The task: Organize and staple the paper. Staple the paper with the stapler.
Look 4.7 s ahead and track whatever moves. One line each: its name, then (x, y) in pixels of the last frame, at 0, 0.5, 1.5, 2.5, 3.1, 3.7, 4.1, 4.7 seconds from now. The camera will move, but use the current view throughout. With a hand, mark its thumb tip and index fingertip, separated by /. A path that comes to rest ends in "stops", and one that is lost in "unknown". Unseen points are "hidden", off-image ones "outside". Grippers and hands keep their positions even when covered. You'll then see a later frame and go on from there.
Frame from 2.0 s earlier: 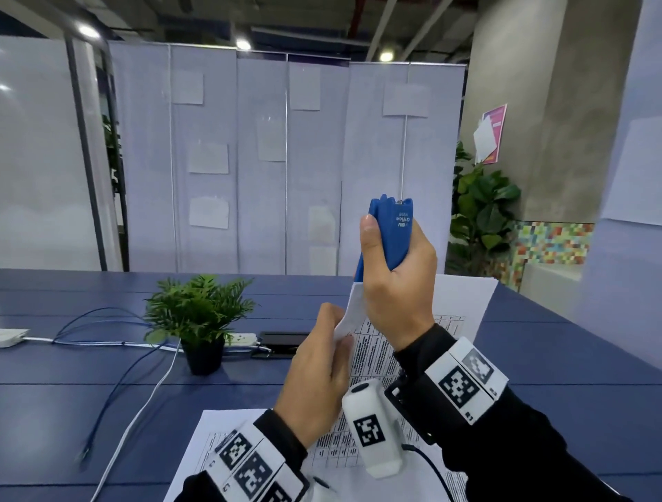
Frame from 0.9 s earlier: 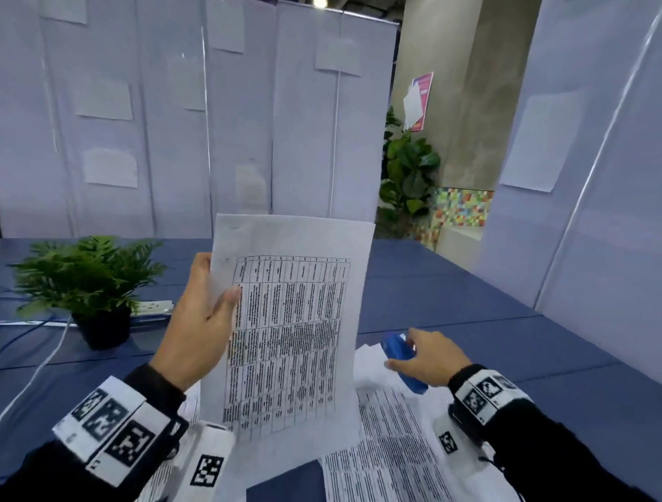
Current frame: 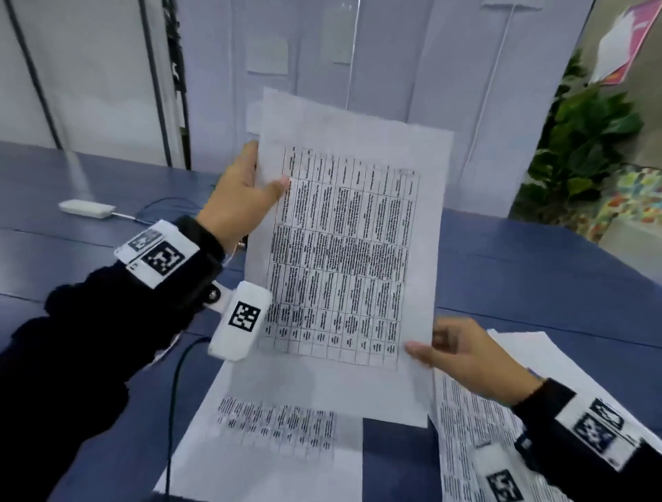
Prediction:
blue stapler: (544, 401) (545, 399) (545, 393) (541, 383) (520, 407) (493, 421) (486, 420) (485, 426)
printed sheets with table, unmarked: (341, 259) (286, 383) (274, 346) stops
printed sheets marked I.T: (478, 430) (478, 430) (478, 430) (511, 434) outside outside outside outside
left hand: (290, 182)/(281, 153) (262, 324)/(254, 310) (422, 335)/(427, 328) (460, 331)/(470, 316) (435, 412)/(436, 406) (447, 442)/(467, 384) (447, 440)/(460, 387) (445, 442)/(468, 387)
right hand: (407, 345)/(395, 340) (331, 444)/(347, 420) (514, 365)/(528, 363) (522, 389)/(521, 367) (505, 413)/(515, 410) (472, 429)/(471, 416) (471, 428)/(476, 424) (478, 443)/(481, 435)

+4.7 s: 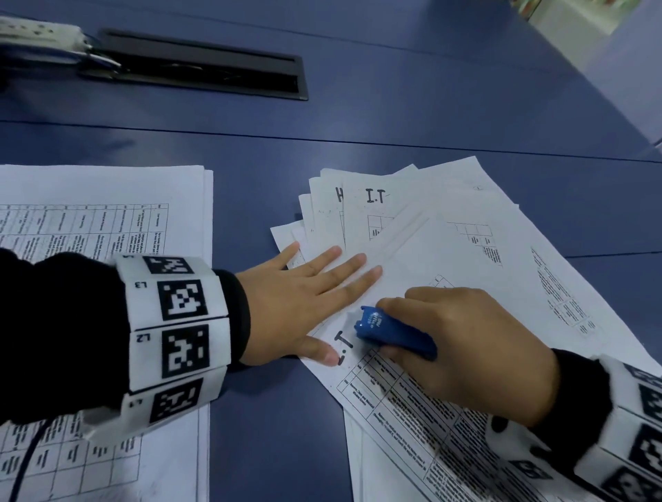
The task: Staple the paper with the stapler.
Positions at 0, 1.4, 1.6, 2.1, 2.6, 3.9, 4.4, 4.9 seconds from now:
blue stapler: (398, 334) (390, 326) (381, 331) (380, 329) (393, 339) (465, 297) stops
left hand: (344, 357)/(377, 272) (342, 355)/(379, 280) (348, 368)/(384, 280) (349, 368)/(376, 268) (351, 370)/(373, 265) (336, 354)/(371, 283) (337, 353)/(370, 288) (337, 353)/(371, 289)
right hand: (387, 358)/(392, 339) (373, 346)/(397, 342) (377, 348)/(383, 337) (372, 346)/(397, 342) (371, 340)/(375, 321) (370, 307)/(368, 315) (362, 301)/(369, 314) (369, 310)/(373, 318)

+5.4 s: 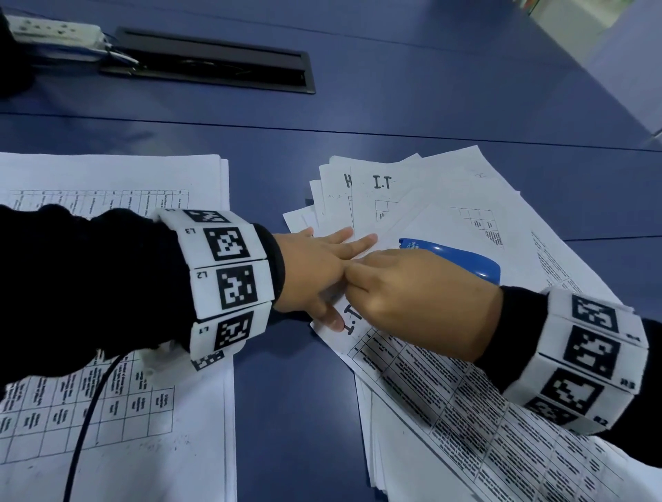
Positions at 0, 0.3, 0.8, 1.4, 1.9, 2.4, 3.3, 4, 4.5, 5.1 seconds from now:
blue stapler: (453, 259) (453, 259) hidden hidden (458, 246) (393, 318) (388, 317) (380, 323) (376, 321) (383, 321)
left hand: (349, 326)/(361, 283) (346, 327)/(381, 254) (346, 328)/(381, 250) (346, 325)/(379, 255) (337, 332)/(379, 273) (341, 337)/(379, 274) stops
right hand: (379, 281)/(380, 306) (398, 301)/(379, 303) (394, 272)/(395, 281) (410, 257)/(398, 264) (437, 255)/(431, 219) (379, 337)/(374, 309) (367, 335)/(377, 313) (374, 336)/(377, 317) (370, 331)/(372, 314) (360, 329)/(379, 313)

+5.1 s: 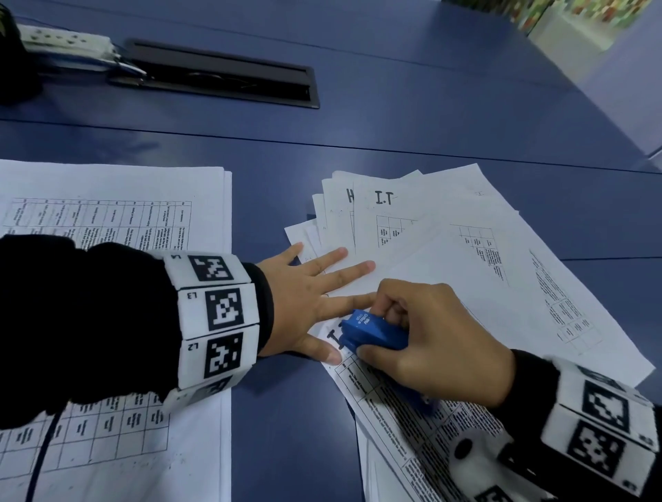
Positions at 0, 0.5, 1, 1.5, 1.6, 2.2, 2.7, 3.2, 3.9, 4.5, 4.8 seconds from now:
blue stapler: (383, 340) (368, 342) (351, 346) (378, 335) (383, 338) (397, 341) (462, 270) (467, 270) (476, 272) stops
left hand: (341, 358)/(379, 292) (341, 358)/(379, 289) (342, 360)/(385, 293) (341, 358)/(372, 293) (341, 359)/(377, 290) (339, 363)/(382, 290) (342, 366)/(380, 273) stops
right hand: (359, 346)/(378, 330) (377, 358)/(366, 336) (390, 359)/(363, 346) (356, 339)/(372, 323) (355, 341)/(374, 323) (368, 341)/(379, 322) (442, 279)/(448, 248) (396, 296)/(387, 288) (388, 282)/(390, 286) (398, 255)/(398, 262) (402, 269)/(403, 277)

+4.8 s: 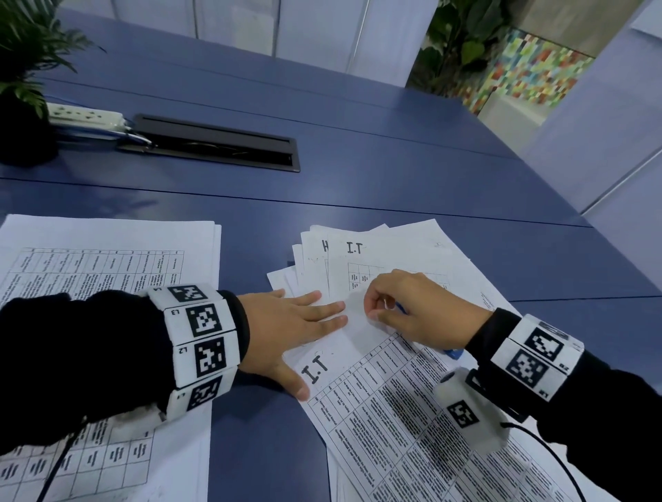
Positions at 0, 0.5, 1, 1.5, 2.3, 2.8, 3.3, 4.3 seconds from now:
printed sheets marked I.T: (429, 437) (429, 437) (429, 437) (429, 437) (429, 437) (471, 456) hidden hidden
left hand: (312, 396)/(349, 312) (310, 387)/(344, 309) (312, 388)/(350, 312) (312, 387)/(336, 322) (310, 389)/(338, 301) (359, 383)/(336, 289) unknown
right hand: (368, 309)/(369, 316) (365, 312)/(367, 313) (341, 326)/(344, 330) (316, 347)/(320, 353) (349, 339)/(354, 347) (539, 383)/(548, 394) unknown

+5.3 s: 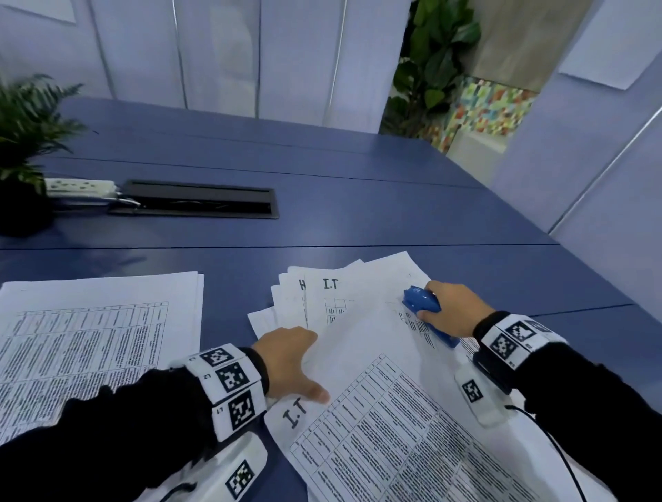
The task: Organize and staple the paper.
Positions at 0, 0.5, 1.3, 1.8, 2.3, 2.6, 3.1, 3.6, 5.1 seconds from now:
blue stapler: (427, 309) (450, 327) hidden hidden hidden (532, 389) (451, 325) (461, 261) hidden
printed sheets marked I.T: (403, 445) (382, 395) (311, 260) (281, 303) (252, 278) (257, 268) (225, 283) (186, 271) (206, 324)
left hand: (335, 387)/(318, 328) (332, 305)/(327, 293) (219, 152)/(192, 35) (179, 145)/(141, 50) (152, 167)/(126, 76) (179, 153)/(136, 94) (144, 153)/(120, 91) (103, 170)/(90, 146) (177, 141)/(239, 209)
right hand: (417, 311)/(426, 301) (420, 335)/(429, 269) (426, 193)/(465, 128) (404, 194)/(449, 133) (363, 232)/(392, 180) (367, 238)/(378, 178) (426, 302)/(445, 289) (424, 261)/(435, 248) unknown

